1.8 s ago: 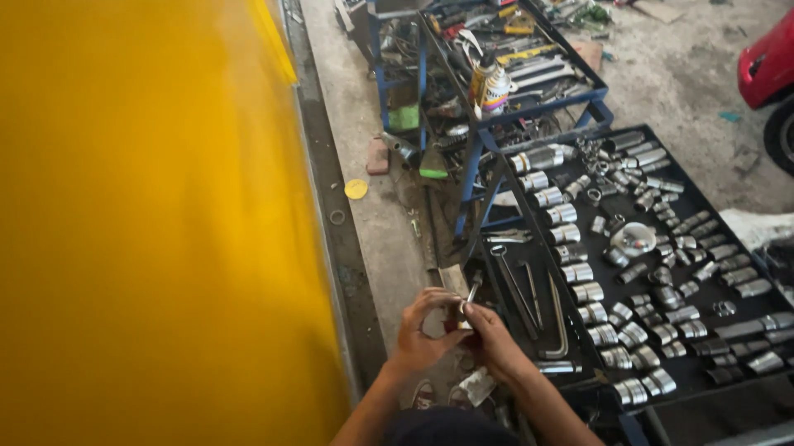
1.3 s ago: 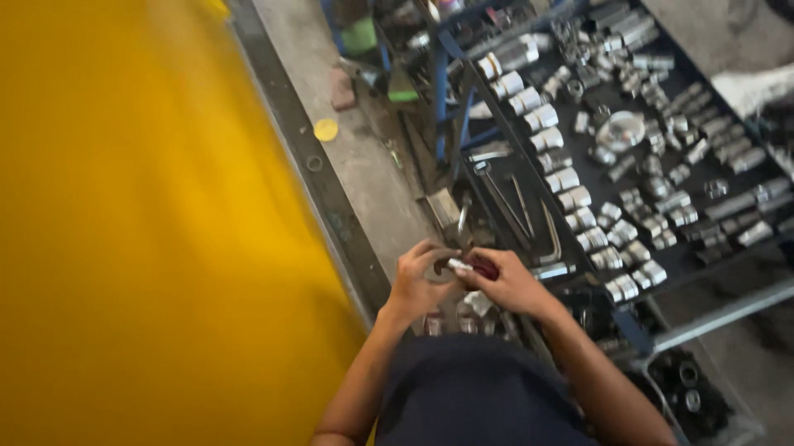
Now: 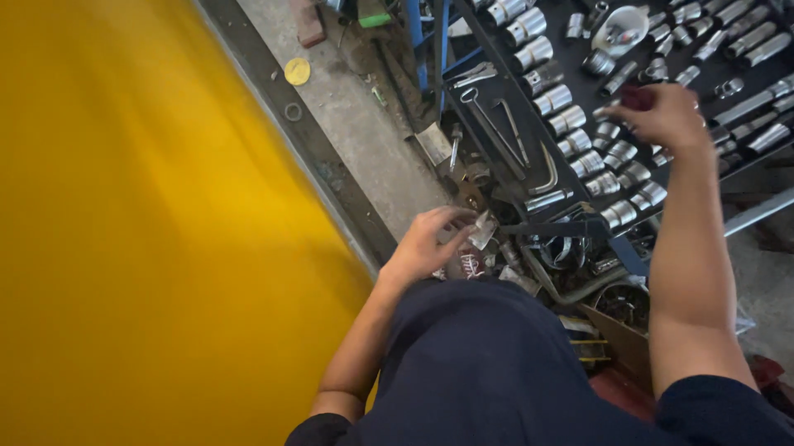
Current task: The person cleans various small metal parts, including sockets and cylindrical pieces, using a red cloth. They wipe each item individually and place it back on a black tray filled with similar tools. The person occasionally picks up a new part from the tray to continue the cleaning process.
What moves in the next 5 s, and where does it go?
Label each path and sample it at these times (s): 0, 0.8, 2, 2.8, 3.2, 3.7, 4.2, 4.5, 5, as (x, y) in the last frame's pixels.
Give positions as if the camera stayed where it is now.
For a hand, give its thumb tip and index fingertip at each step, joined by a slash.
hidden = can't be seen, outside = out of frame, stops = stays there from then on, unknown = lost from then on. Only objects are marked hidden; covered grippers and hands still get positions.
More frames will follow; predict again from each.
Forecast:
red cloth: (638, 98) (685, 153) (406, 203) (438, 193) (444, 220) (457, 230) (476, 218) (462, 223) (448, 207)
small chrome socket: (602, 114) (623, 106) stops
short chrome socket: hidden (656, 153) (401, 209) (427, 203) (429, 204) (449, 215) (457, 208) (450, 206) (446, 223)
left hand: (474, 233)/(475, 217) (475, 213)/(477, 204) (386, 189)/(413, 183) (412, 199)/(431, 190) (427, 209)/(427, 196) (434, 209)/(452, 196) (454, 230)/(457, 203) (462, 221)/(453, 202) (439, 192)/(454, 219)
right hand: (603, 118)/(627, 112) (651, 165)/(676, 153) (411, 212)/(396, 180) (436, 190)/(440, 185) (450, 196)/(431, 197) (452, 193)/(459, 231) (474, 179)/(462, 215) (458, 196)/(461, 214) (461, 201)/(454, 197)

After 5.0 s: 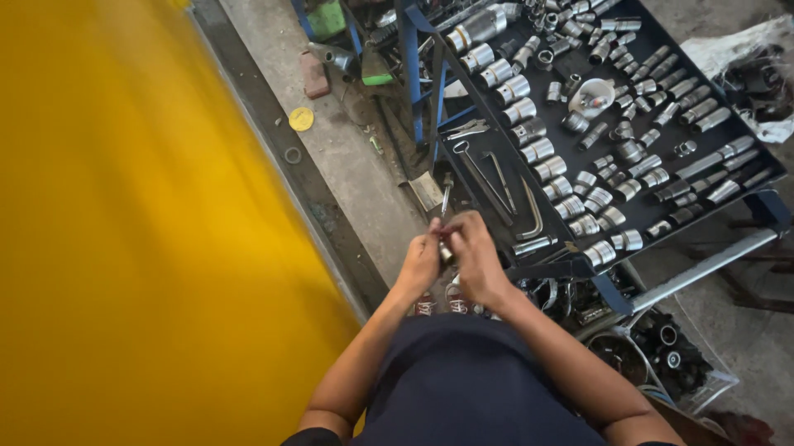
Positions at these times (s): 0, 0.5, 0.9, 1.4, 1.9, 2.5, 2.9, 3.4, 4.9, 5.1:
red cloth: (448, 235) (445, 245) (441, 242) (436, 246) (405, 238) (458, 230) (507, 230) (601, 227) (682, 208) (647, 192)
short chrome socket: (444, 251) (429, 247) (429, 251) (426, 262) (414, 253) (438, 227) (492, 214) (592, 207) (650, 210) hidden
wide chrome socket: hidden hidden hidden hidden hidden hidden hidden hidden (638, 185) (621, 183)
left hand: (439, 223)/(451, 250) (414, 220)/(435, 242) (419, 219)/(438, 245) (415, 217)/(436, 239) (411, 218)/(436, 236) (425, 211)/(444, 225) (487, 219)/(491, 217) (576, 210)/(580, 210) (626, 201)/(651, 173) (622, 203)/(621, 168)
right hand: (460, 230)/(454, 226) (434, 242)/(438, 236) (421, 249)/(426, 239) (420, 253)/(416, 242) (413, 262)/(404, 250) (445, 237)/(448, 217) (489, 238)/(489, 202) (578, 229)/(593, 199) (651, 211)/(674, 195) (662, 182)/(644, 177)

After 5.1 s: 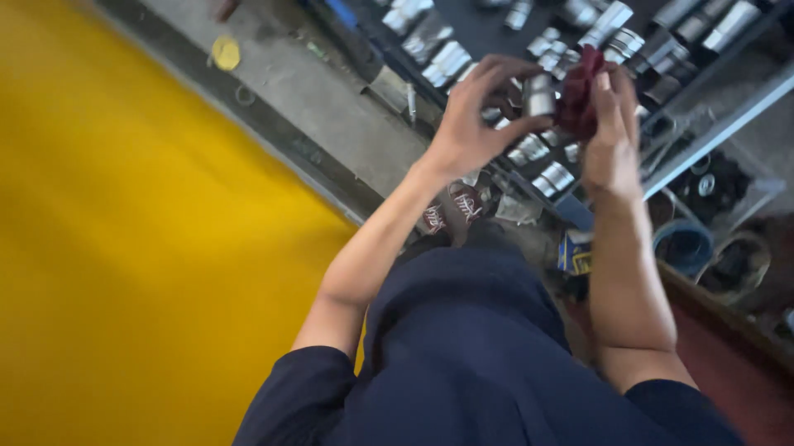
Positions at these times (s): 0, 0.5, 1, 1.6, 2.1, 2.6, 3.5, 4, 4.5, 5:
red cloth: (579, 94) (339, 187) (248, 267) (222, 308) (234, 308) (238, 303) (213, 281) (211, 281) (219, 288) (300, 222)
wide chrome socket: (538, 95) (308, 193) (229, 290) (260, 270) (262, 265) (270, 254) (216, 284) (239, 289) (252, 276) (266, 261)
left hand: (543, 126)/(535, 72) (309, 215)/(261, 192) (232, 305)/(174, 312) (244, 276)/(255, 261) (249, 277)/(259, 255) (252, 275)/(266, 250) (218, 280)/(221, 272) (256, 282)/(221, 279) (264, 275)/(230, 260) (285, 267)/(230, 253)
right hand: (594, 78)/(576, 68) (313, 153)/(310, 177) (204, 259)/(229, 273) (208, 308)/(210, 295) (226, 302)/(225, 296) (220, 294)/(209, 287) (208, 276)/(209, 273) (215, 279)/(189, 285) (234, 287)/(180, 290) (283, 215)/(273, 206)

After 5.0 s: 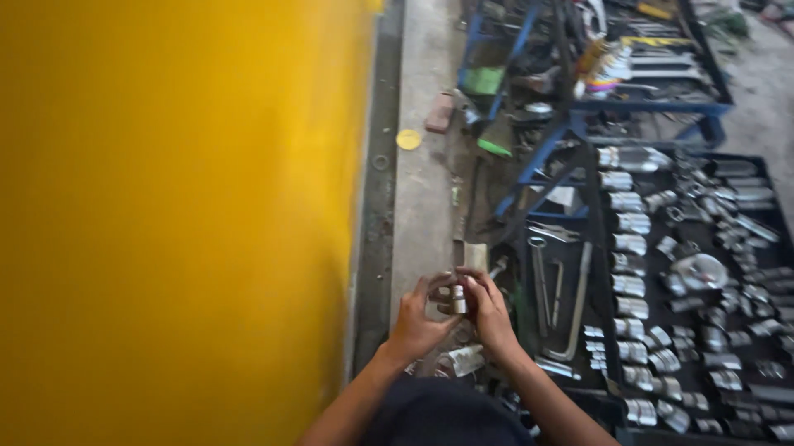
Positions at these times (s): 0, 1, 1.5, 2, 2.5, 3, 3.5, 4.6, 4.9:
red cloth: (469, 297) (609, 350) (700, 426) outside (722, 437) (719, 420) (745, 415) (501, 320) (498, 306)
wide chrome socket: (458, 299) (595, 345) (664, 387) (734, 429) hidden hidden hidden hidden hidden
medium chrome socket: hidden hidden hidden hidden hidden hidden (717, 388) (523, 324) (510, 308)
left hand: (461, 313)/(447, 273) (588, 358)/(621, 330) (661, 375)/(662, 370) (738, 437)/(730, 420) (696, 394)/(706, 392) (696, 397)/(698, 400) (708, 404)/(724, 387) (526, 347)/(527, 310) (509, 323)/(520, 294)
right hand: (470, 284)/(459, 272) (608, 348)/(616, 316) (685, 404)/(687, 400) (728, 440)/(728, 444) (714, 443)/(727, 437) (708, 430)/(719, 422) (729, 414)/(730, 409) (536, 292)/(493, 309) (530, 283)/(495, 303)

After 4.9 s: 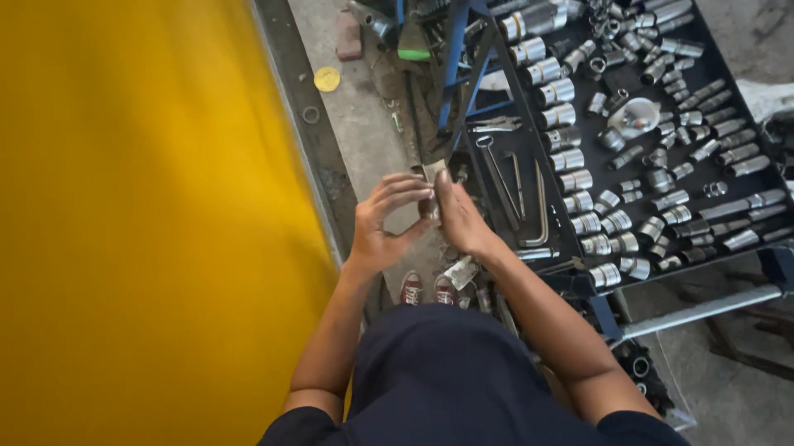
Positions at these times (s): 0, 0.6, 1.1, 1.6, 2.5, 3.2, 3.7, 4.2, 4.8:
red cloth: (428, 208) (423, 201) (428, 192) (416, 189) (580, 207) (666, 240) (652, 232) (697, 241) (514, 139)
medium chrome socket: (433, 206) (412, 196) (415, 197) (467, 197) (563, 198) (654, 220) (644, 223) hidden hidden
stepped chrome socket: hidden hidden hidden hidden hidden hidden hidden (651, 219) (486, 126)
left hand: (432, 221)/(427, 190) (416, 208)/(413, 176) (417, 216)/(409, 172) (427, 224)/(406, 169) (549, 217)/(562, 190) (636, 223)/(656, 212) (629, 213)/(655, 208) (635, 219)/(668, 210) (488, 154)/(481, 119)
right hand: (447, 175)/(427, 206) (437, 168)/(408, 189) (433, 174)/(427, 162) (428, 178)/(422, 143) (579, 190)/(577, 180) (648, 231)/(673, 213) (640, 239)/(660, 221) (679, 220)/(691, 218) (508, 152)/(516, 124)

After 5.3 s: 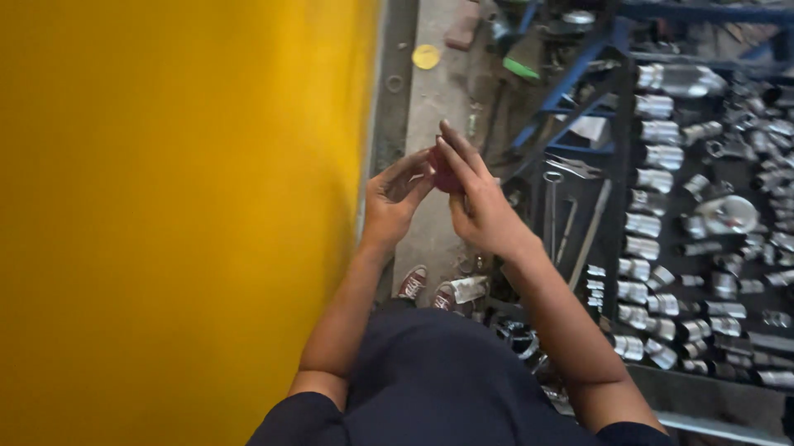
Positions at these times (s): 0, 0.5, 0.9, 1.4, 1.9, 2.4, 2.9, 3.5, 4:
red cloth: (444, 171) (391, 167) (406, 154) (410, 169) (428, 187) (458, 198) (446, 198) (489, 189) (621, 240)
stepped chrome socket: (429, 170) (398, 160) (400, 178) (406, 181) (416, 170) (431, 183) (438, 176) (471, 195) (605, 222)
left hand: (432, 182)/(427, 154) (395, 185)/(390, 157) (401, 194)/(394, 162) (407, 199)/(401, 165) (417, 189)/(404, 155) (432, 202)/(412, 153) (445, 200)/(406, 138) (471, 212)/(460, 171) (594, 237)/(607, 208)
right hand: (459, 193)/(439, 138) (403, 186)/(405, 165) (406, 173)/(420, 165) (415, 170)/(412, 174) (434, 169)/(410, 158) (462, 186)/(443, 170) (442, 204)/(436, 182) (493, 193)/(495, 179) (634, 241)/(645, 228)

